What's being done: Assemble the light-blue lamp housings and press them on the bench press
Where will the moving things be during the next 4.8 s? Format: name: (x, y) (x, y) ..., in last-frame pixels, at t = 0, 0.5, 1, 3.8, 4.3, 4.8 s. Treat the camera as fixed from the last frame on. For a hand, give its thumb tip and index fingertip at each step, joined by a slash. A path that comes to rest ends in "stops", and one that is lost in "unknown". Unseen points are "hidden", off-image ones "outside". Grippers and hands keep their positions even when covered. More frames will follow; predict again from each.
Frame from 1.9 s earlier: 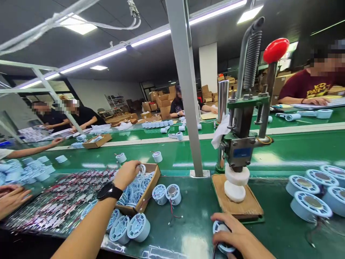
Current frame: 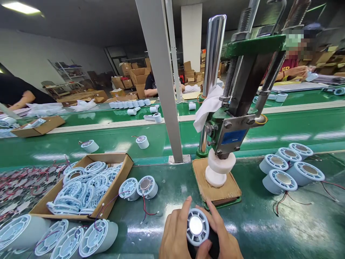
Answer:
light-blue lamp housing with wires: (198, 230) (196, 228) (213, 171) (220, 179) (258, 206) hidden
light-blue lamp housing with wires: (142, 142) (142, 142) (142, 142) (140, 170) stops
light-blue spoked ring cover: (197, 226) (196, 224) (210, 167) (223, 179) (258, 204) hidden
right hand: (208, 233)/(208, 201) (216, 238)/(198, 210) outside (218, 187)/(229, 168) (250, 212)/(244, 196) (183, 215)/(170, 207)

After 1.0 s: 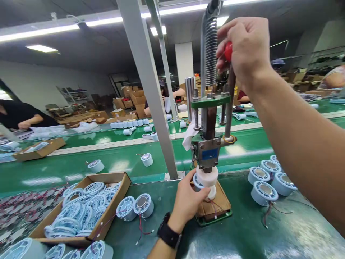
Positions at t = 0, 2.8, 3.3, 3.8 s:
light-blue lamp housing with wires: (204, 186) (211, 193) (246, 219) hidden
light-blue lamp housing with wires: (147, 159) (140, 188) stops
light-blue spoked ring cover: (201, 181) (213, 193) (246, 217) hidden
left hand: (208, 190)/(205, 171) (148, 179)/(141, 181) (131, 168)/(126, 168) (101, 200)/(98, 197)
right hand: (247, 22)/(222, 41) (209, 200)/(218, 182) (241, 226)/(234, 209) (180, 233)/(167, 223)

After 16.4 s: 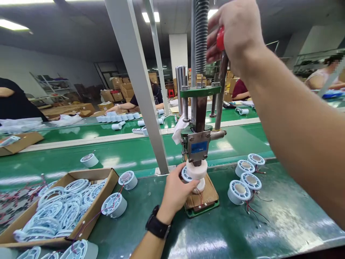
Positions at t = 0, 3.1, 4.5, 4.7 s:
light-blue lamp housing with wires: (128, 180) (128, 180) (172, 228) (181, 238)
light-blue spoked ring cover: hidden (79, 187) (147, 230) (160, 238)
press lever with red knob: (222, 39) (231, 37) hidden hidden
left hand: (199, 181)/(194, 166) (83, 174)/(81, 180) (180, 255)/(183, 213) (154, 247)/(156, 214)
right hand: outside/(225, 40) (205, 213)/(193, 196) unknown

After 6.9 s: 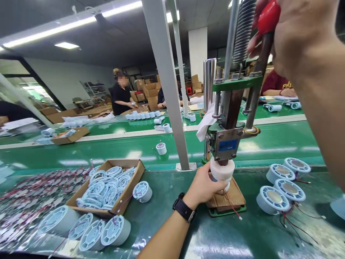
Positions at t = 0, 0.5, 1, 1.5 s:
light-blue lamp housing with wires: (220, 177) (217, 185) stops
light-blue lamp housing with wires: (161, 148) (161, 148) (160, 152) (178, 195)
light-blue spoked ring cover: (220, 173) (218, 181) stops
press lever with red knob: (269, 17) (264, 20) (259, 22) (267, 21)
left hand: (229, 186)/(226, 167) (160, 141)/(157, 135) (165, 154)/(161, 151) (160, 179)/(157, 177)

